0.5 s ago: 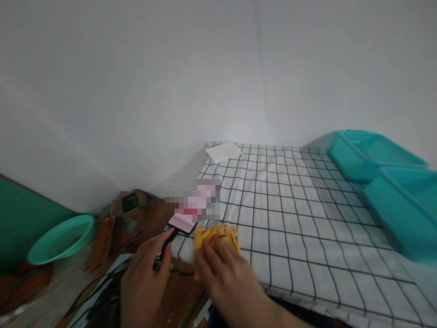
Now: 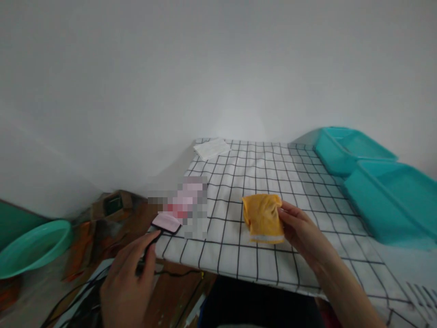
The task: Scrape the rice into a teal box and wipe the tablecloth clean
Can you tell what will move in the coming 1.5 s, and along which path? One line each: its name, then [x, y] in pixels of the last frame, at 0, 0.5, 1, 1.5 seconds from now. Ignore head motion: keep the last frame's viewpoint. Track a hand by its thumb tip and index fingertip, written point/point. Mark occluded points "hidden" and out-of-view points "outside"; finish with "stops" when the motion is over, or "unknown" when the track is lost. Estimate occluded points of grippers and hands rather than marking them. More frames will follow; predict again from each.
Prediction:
yellow cloth: [264, 218] [272, 227] [265, 228] [267, 203]
right hand: [273, 209]/[262, 204] [286, 233]/[270, 216] [277, 246]/[265, 230] [275, 216]/[268, 210]

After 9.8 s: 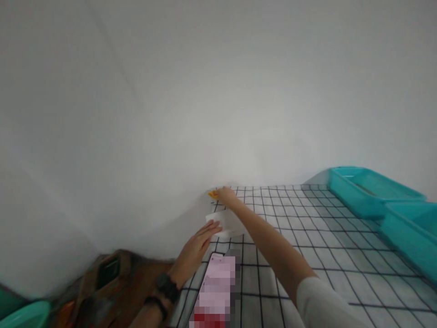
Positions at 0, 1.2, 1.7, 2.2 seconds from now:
yellow cloth: [214, 194] [195, 248] [250, 214] [289, 190]
white paper tissue: [224, 224] [136, 273] [156, 267] [207, 222]
left hand: [211, 237]/[222, 231] [108, 297]/[116, 292] [124, 295]/[134, 289] [186, 225]/[193, 214]
right hand: [213, 200]/[214, 195] [202, 243]/[198, 245] unknown

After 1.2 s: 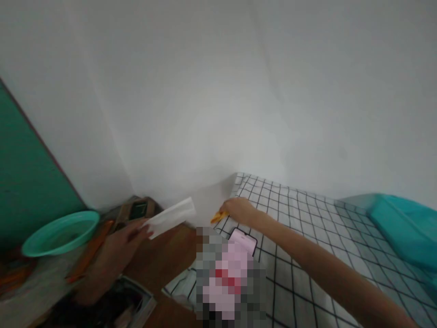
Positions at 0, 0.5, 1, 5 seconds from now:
yellow cloth: [218, 217] [274, 207] [320, 199] outside
white paper tissue: [171, 217] [187, 219] [234, 199] [261, 197]
left hand: [152, 225]/[155, 224] [164, 229]/[168, 228] [220, 194]/[225, 188] unknown

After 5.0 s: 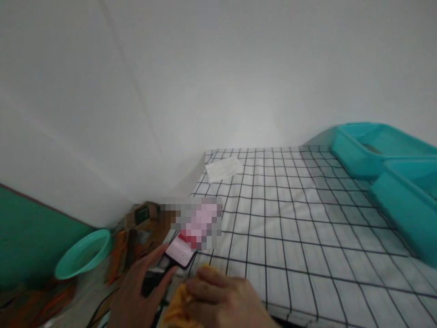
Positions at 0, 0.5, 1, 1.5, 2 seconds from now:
yellow cloth: [186, 299] [328, 239] [207, 327] [365, 262] [312, 218]
right hand: [201, 302]/[187, 305] [350, 283]/[327, 246] [253, 321]/[235, 306] [405, 321]/[361, 260] [343, 242]/[314, 215]

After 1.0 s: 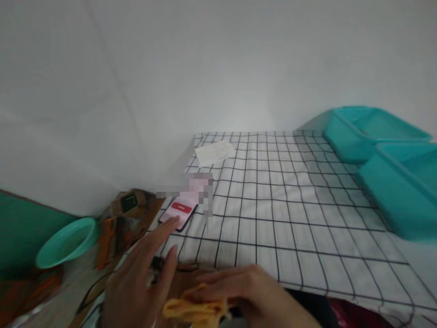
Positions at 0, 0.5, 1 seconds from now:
yellow cloth: [195, 310] [349, 240] [303, 200]
left hand: [178, 249]/[179, 224] [241, 247]/[252, 222] [221, 256]/[236, 233]
right hand: [243, 300]/[225, 286] [378, 287]/[345, 238] [332, 223]/[305, 198]

